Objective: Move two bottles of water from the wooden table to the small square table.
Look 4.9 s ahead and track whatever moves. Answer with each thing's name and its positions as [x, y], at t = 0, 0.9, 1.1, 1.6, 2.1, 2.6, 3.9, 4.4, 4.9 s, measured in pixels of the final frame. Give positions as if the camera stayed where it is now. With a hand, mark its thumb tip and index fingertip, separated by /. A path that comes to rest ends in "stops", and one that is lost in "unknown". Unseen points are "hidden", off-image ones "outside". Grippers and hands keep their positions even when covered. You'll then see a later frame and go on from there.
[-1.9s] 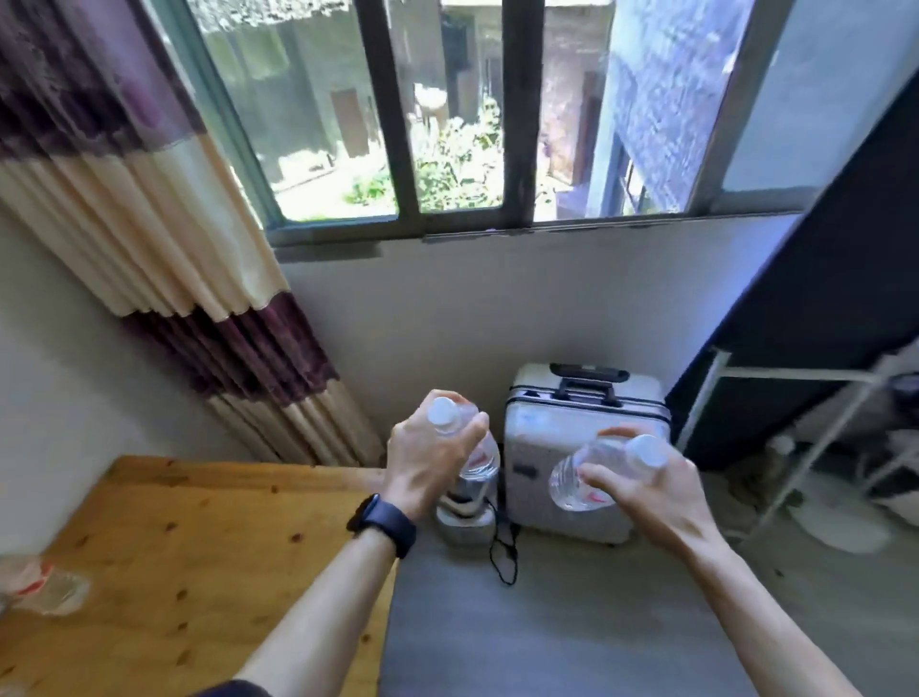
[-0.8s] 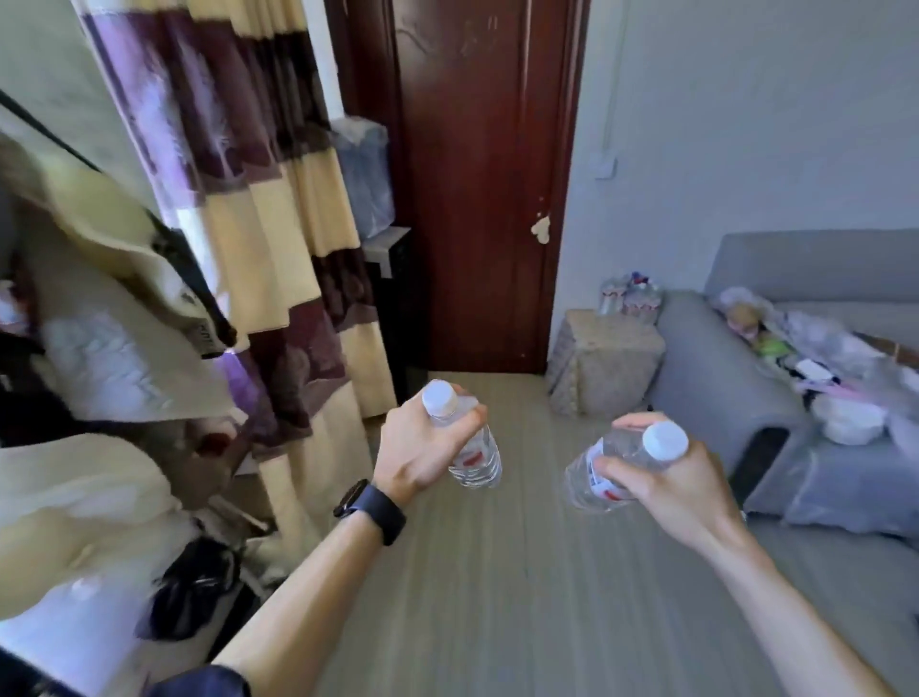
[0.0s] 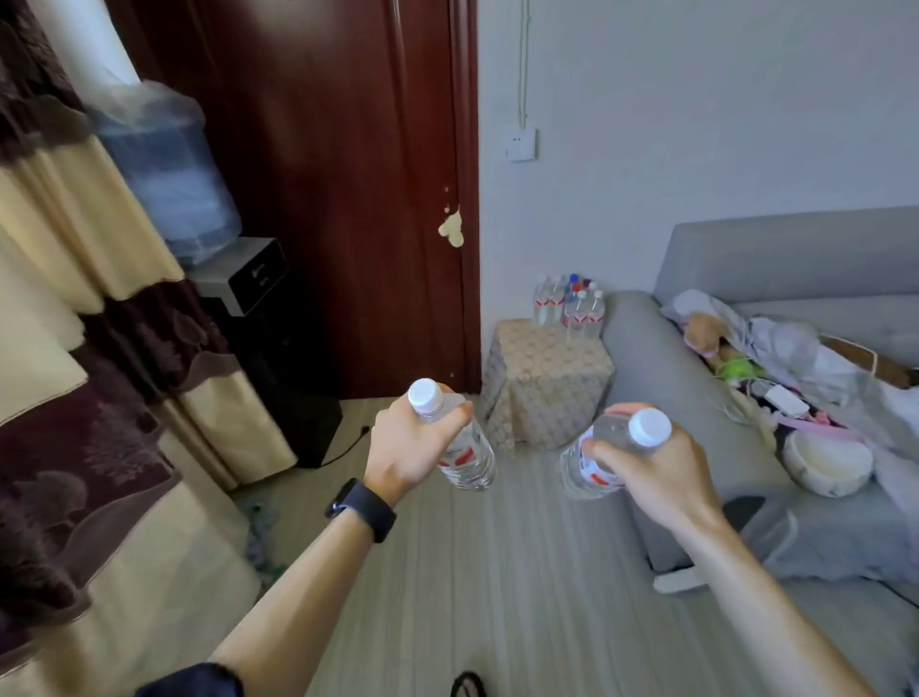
small water bottle with white cap and red label: [454, 437] [522, 283] [526, 280] [528, 310] [535, 322] [532, 322] [545, 296] [545, 272] [550, 232]
small water bottle with white cap and red label: [612, 454] [592, 283] [591, 276] [573, 302] [562, 328] [565, 327] [556, 297] [558, 272] [561, 223]
left hand: [467, 407]/[463, 406] [530, 278]/[523, 283] [535, 275]/[525, 281] [540, 303]/[528, 309] [545, 313]/[535, 315] [538, 318]/[535, 313] [549, 297]/[543, 292] [545, 272]/[543, 271] [536, 211]/[530, 209]
right hand: [590, 448]/[600, 423] [582, 286]/[590, 278] [580, 277]/[589, 270] [564, 292]/[569, 295] [553, 315]/[559, 322] [561, 317]/[563, 319] [558, 295]/[559, 291] [561, 268]/[563, 270] [569, 200]/[565, 201]

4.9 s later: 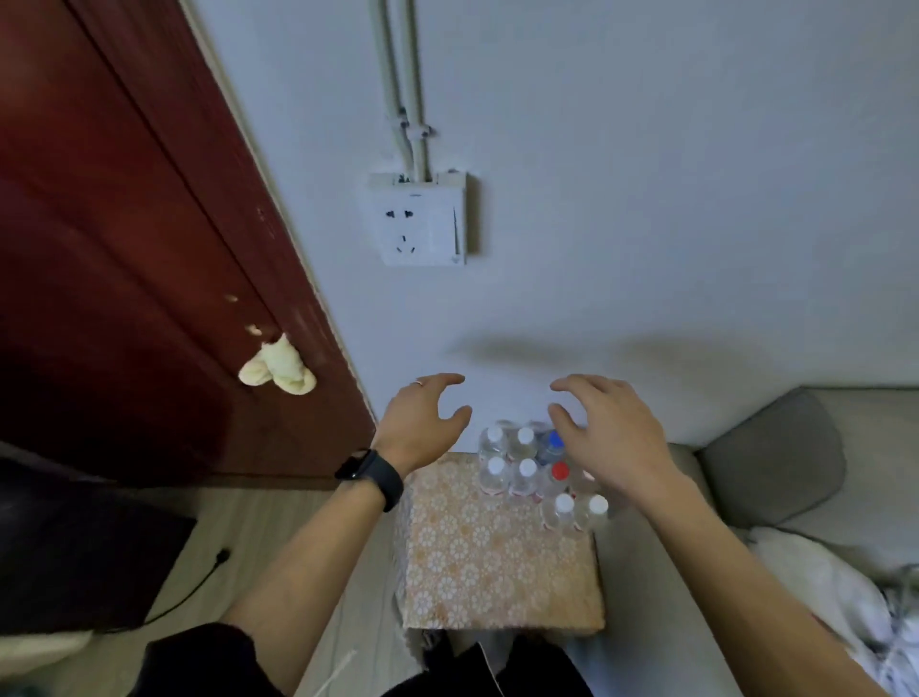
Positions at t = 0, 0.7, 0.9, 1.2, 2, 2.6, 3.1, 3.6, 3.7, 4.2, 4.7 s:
left hand: [468, 404]/[461, 373] outside unknown
right hand: [559, 403]/[552, 386] [253, 619]/[227, 592] outside unknown

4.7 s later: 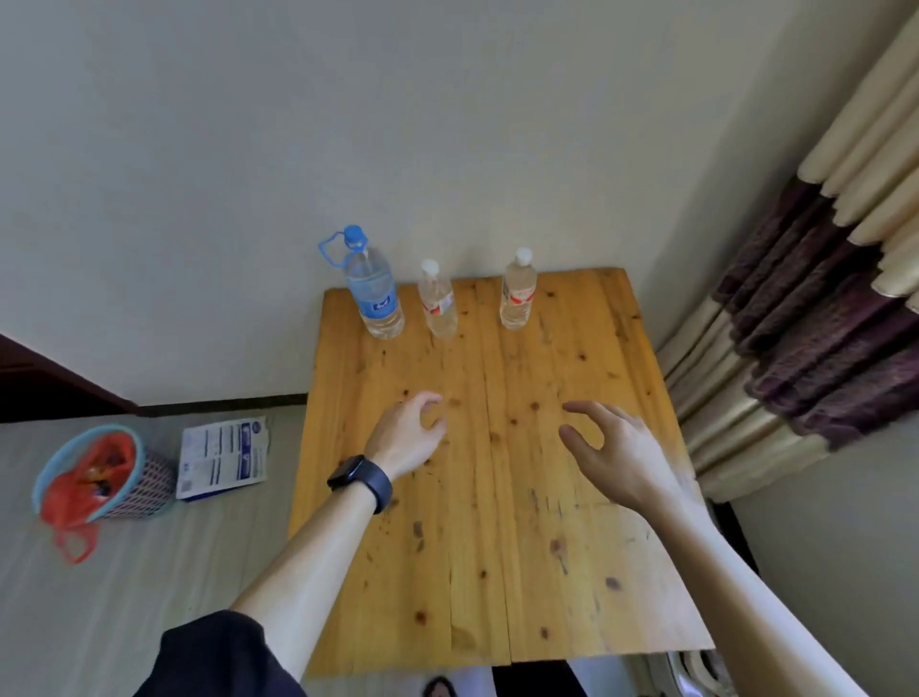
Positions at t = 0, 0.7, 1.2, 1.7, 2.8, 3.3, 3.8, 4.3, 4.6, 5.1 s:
small water bottle with white cap and red label: [438, 300] [438, 300] [444, 301] [446, 374] [458, 385] [499, 367] outside hidden hidden hidden
small water bottle with white cap and red label: [518, 290] [518, 290] [519, 294] [532, 370] [529, 386] [622, 427] outside hidden hidden hidden
left hand: [447, 413]/[442, 395] [448, 274]/[431, 241] [448, 280]/[443, 272] [460, 338]/[443, 343] [482, 374]/[466, 365] [521, 347]/[512, 348] outside unknown
right hand: [564, 428]/[566, 407] [513, 258]/[525, 224] [512, 272]/[525, 256] [520, 350]/[533, 339] [510, 374]/[527, 357] [606, 401]/[633, 391] outside unknown

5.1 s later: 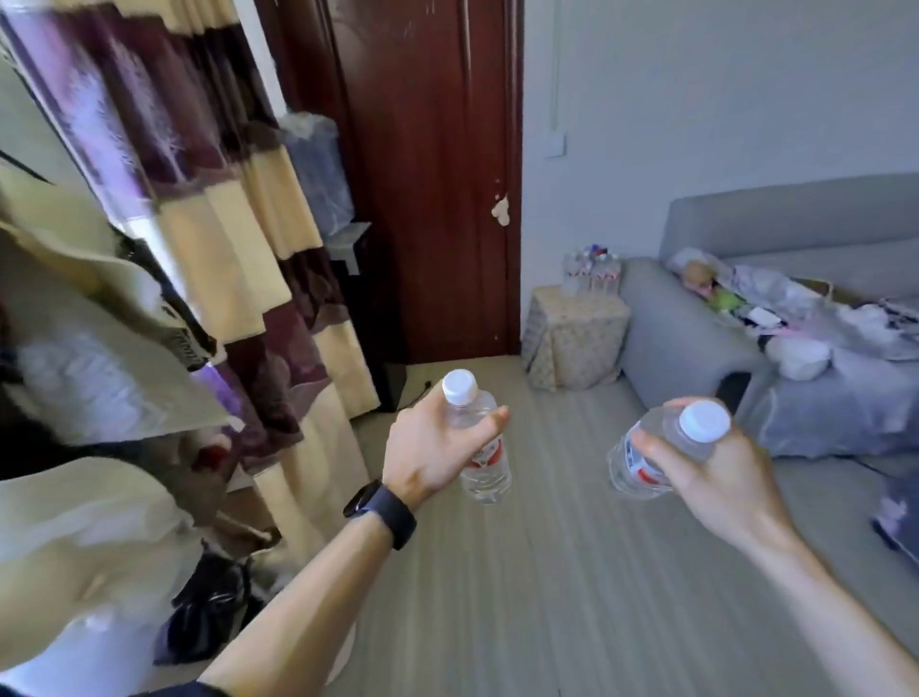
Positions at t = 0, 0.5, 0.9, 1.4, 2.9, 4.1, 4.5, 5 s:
small water bottle with white cap and red label: [477, 438] [585, 269] [574, 243] [580, 224] [577, 266] stops
small water bottle with white cap and red label: [665, 448] [678, 279] [640, 232] [633, 212] [601, 263] [591, 259] stops
left hand: [504, 406]/[480, 403] [590, 267]/[572, 279] [582, 245]/[569, 255] [589, 228]/[577, 235] [586, 263]/[576, 268] [582, 263]/[576, 264] stops
right hand: [641, 439]/[659, 421] [656, 291]/[671, 294] [632, 244]/[642, 254] [630, 222]/[637, 231] [594, 268]/[597, 267] [591, 262]/[593, 264] stops

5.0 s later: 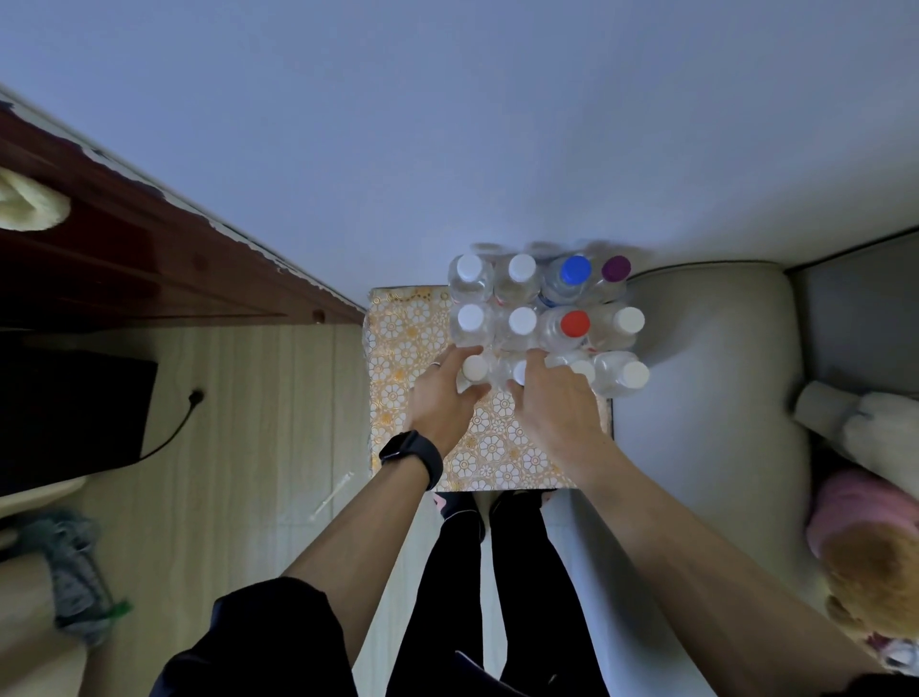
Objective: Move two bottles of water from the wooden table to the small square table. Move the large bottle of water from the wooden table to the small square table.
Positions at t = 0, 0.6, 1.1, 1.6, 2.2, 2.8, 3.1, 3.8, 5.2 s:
small water bottle with white cap and red label: [477, 369] [469, 372] [458, 479] [458, 479] hidden hidden hidden hidden hidden
small water bottle with white cap and red label: [518, 372] [521, 376] [538, 600] hidden hidden hidden hidden hidden hidden
left hand: [486, 384]/[480, 351] [462, 386]/[458, 335] [307, 120]/outside unknown
right hand: [512, 376]/[534, 355] [517, 401]/[539, 345] outside unknown

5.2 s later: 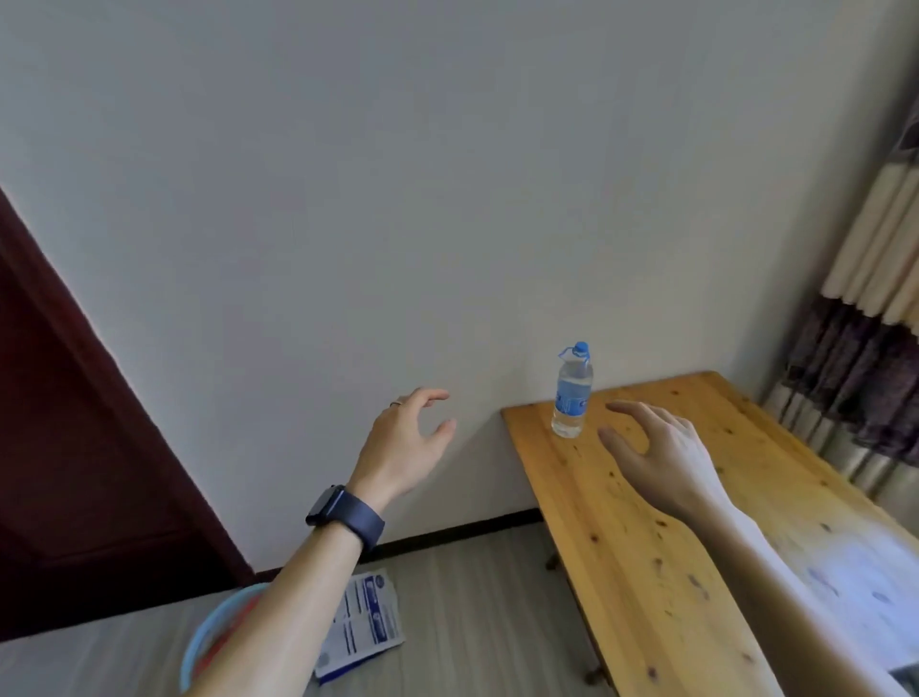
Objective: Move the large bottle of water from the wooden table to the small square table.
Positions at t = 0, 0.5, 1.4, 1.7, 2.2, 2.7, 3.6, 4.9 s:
large water bottle with blue cap and handle: [572, 391] [572, 391] [573, 382] [558, 386] [556, 383] [624, 385] hidden hidden
left hand: [451, 419]/[450, 394] [525, 361]/[526, 351] [592, 363]/[588, 348] [568, 348]/[568, 342] [568, 344]/[566, 342] [635, 329]/[634, 336] unknown
right hand: [601, 424]/[609, 400] [594, 402]/[603, 398] [561, 380]/[593, 385] [549, 382]/[584, 380] [549, 375]/[576, 374] [597, 378]/[640, 378] unknown

